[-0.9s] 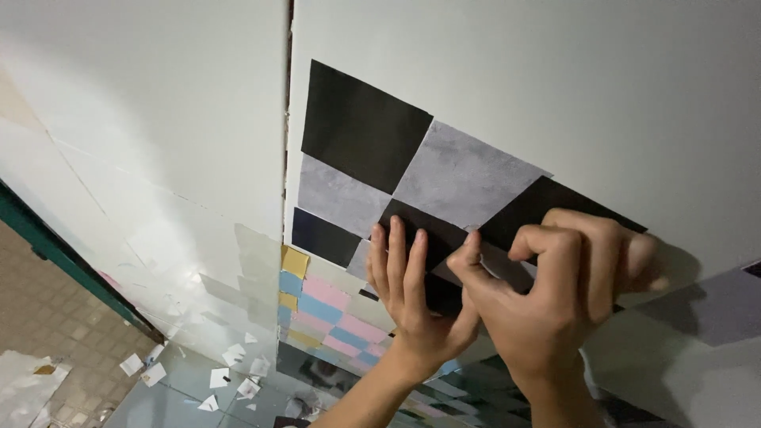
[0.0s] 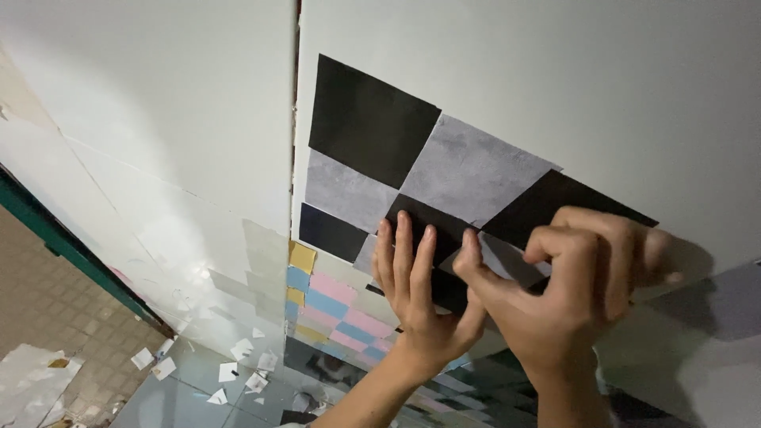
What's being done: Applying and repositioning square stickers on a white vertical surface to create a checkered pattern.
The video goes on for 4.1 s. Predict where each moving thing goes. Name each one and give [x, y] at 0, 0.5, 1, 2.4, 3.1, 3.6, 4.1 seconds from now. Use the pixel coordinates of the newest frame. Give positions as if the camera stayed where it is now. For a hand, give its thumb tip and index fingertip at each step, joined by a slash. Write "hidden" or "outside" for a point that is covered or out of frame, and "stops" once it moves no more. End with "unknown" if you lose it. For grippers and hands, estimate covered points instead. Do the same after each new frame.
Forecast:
left hand: [475, 273]/[429, 234] [472, 274]/[431, 235] [468, 274]/[432, 237] [447, 311]/[432, 262] [433, 310]/[428, 270] [445, 306]/[431, 271] [442, 308]/[430, 274]
right hand: [493, 219]/[540, 267] [481, 222]/[526, 247] [492, 219]/[516, 240] [472, 230]/[479, 227] [488, 243]/[494, 246] [491, 216]/[489, 234] [489, 216]/[490, 230]

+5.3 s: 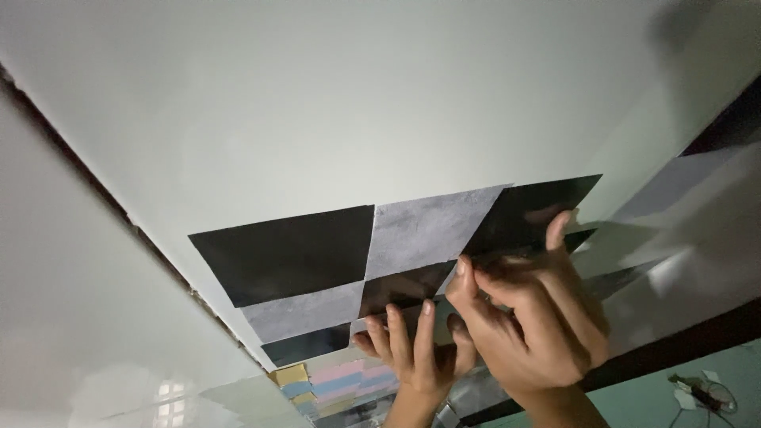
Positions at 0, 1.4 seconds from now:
right hand: [467, 256]/[472, 278] [503, 272]/[505, 263]

